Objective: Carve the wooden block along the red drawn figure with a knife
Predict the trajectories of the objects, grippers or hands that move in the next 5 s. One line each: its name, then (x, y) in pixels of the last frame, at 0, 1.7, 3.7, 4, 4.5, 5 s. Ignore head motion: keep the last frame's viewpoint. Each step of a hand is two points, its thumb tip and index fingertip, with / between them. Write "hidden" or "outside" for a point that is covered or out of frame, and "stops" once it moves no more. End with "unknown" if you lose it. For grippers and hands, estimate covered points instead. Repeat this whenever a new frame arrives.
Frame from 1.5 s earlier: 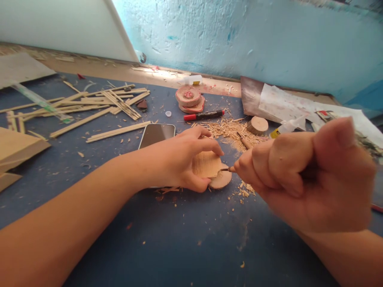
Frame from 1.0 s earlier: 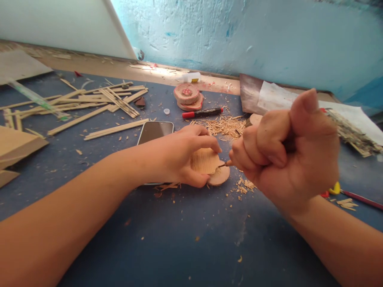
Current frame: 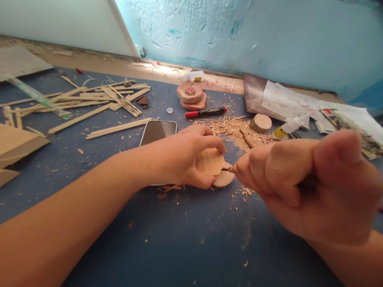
wood slice with red drawn figure: (209, 162) (209, 162) (204, 140) (201, 149) (209, 155) (211, 155)
wooden-handled carving knife: (232, 169) (234, 168) (260, 162) (256, 167) (253, 169) (239, 171)
left hand: (214, 183)/(221, 160) (211, 179)/(225, 160) (221, 143)/(215, 136) (220, 150)/(212, 145) (224, 172)/(218, 137) (215, 180)/(220, 135)

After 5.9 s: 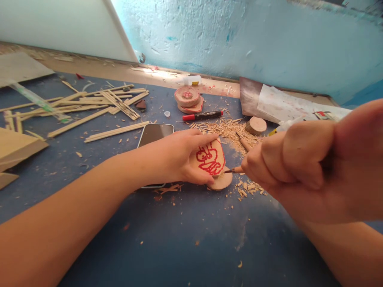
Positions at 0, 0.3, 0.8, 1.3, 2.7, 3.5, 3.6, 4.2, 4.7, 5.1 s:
wooden-handled carving knife: (238, 170) (236, 171) (231, 171) (231, 172) (232, 169) (235, 170) (223, 174) (229, 172) (241, 163) (238, 162)

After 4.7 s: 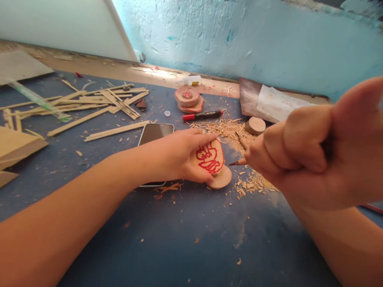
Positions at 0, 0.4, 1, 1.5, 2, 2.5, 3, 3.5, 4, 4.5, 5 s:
wood slice with red drawn figure: (208, 156) (208, 157) (209, 156) (209, 155) (208, 157) (203, 165) (204, 172) (198, 159) (190, 137) (193, 136) (199, 163)
wooden-handled carving knife: (241, 162) (239, 161) (234, 158) (234, 157) (238, 156) (230, 174) (221, 181) (217, 183) (237, 184) (237, 181) (230, 172)
plain round wooden disc: (221, 179) (221, 179) (221, 179) (221, 179) (221, 179) (221, 179) (221, 179) (221, 179) (209, 174) (206, 178) (213, 186)
left hand: (211, 180)/(216, 137) (212, 180)/(218, 137) (211, 179)/(218, 138) (213, 179)/(218, 140) (211, 180)/(220, 139) (198, 188)/(222, 149) (199, 198)/(223, 163) (193, 183)/(221, 144) (196, 159)/(208, 120) (201, 159)/(211, 115) (205, 192)/(220, 147)

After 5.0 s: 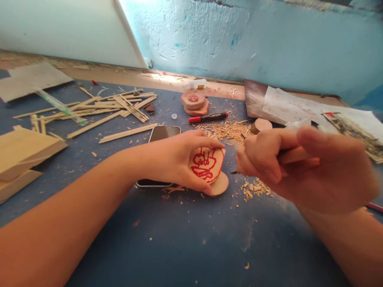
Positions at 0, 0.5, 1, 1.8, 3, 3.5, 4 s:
wooden-handled carving knife: (238, 172) (224, 180) (221, 180) (226, 179) (230, 178) (226, 176) (226, 176)
left hand: (211, 193)/(226, 149) (216, 201)/(226, 153) (218, 203)/(225, 157) (215, 205)/(225, 154) (215, 204)/(225, 153) (216, 203)/(225, 154) (214, 198)/(226, 153)
right hand: (290, 123)/(290, 190) (285, 127)/(280, 217) (267, 149)/(279, 209) (262, 145)/(286, 200) (258, 132)/(295, 186) (265, 132)/(292, 187) (263, 139)/(290, 183)

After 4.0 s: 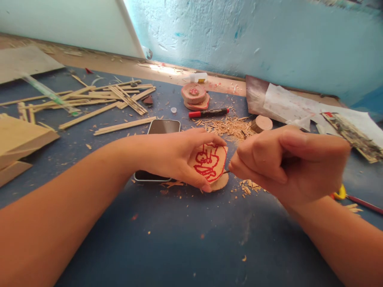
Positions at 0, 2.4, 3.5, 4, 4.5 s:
wooden-handled carving knife: (229, 171) (224, 177) hidden (222, 177) (223, 181)
right hand: (270, 133)/(292, 179) (254, 142)/(276, 182) (237, 159)/(272, 202) (254, 147)/(288, 194) (247, 172)/(281, 212)

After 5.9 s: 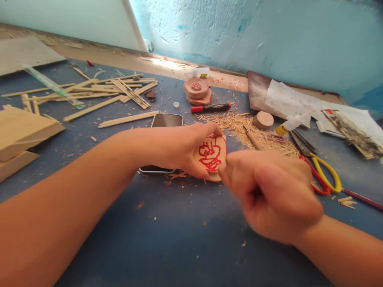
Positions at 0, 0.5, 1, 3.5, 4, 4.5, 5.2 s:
wooden-handled carving knife: (221, 168) (221, 167) (222, 168) (240, 167) (240, 166) stops
left hand: (210, 179)/(221, 144) (212, 179)/(222, 143) (211, 177)/(220, 143) (226, 152)/(218, 135) (228, 146)/(222, 135) (232, 145)/(225, 136) (228, 142)/(220, 139)
right hand: (230, 172)/(251, 208) (254, 143)/(283, 197) (243, 152)/(276, 201) (247, 167)/(250, 181) (246, 167)/(250, 180) unknown

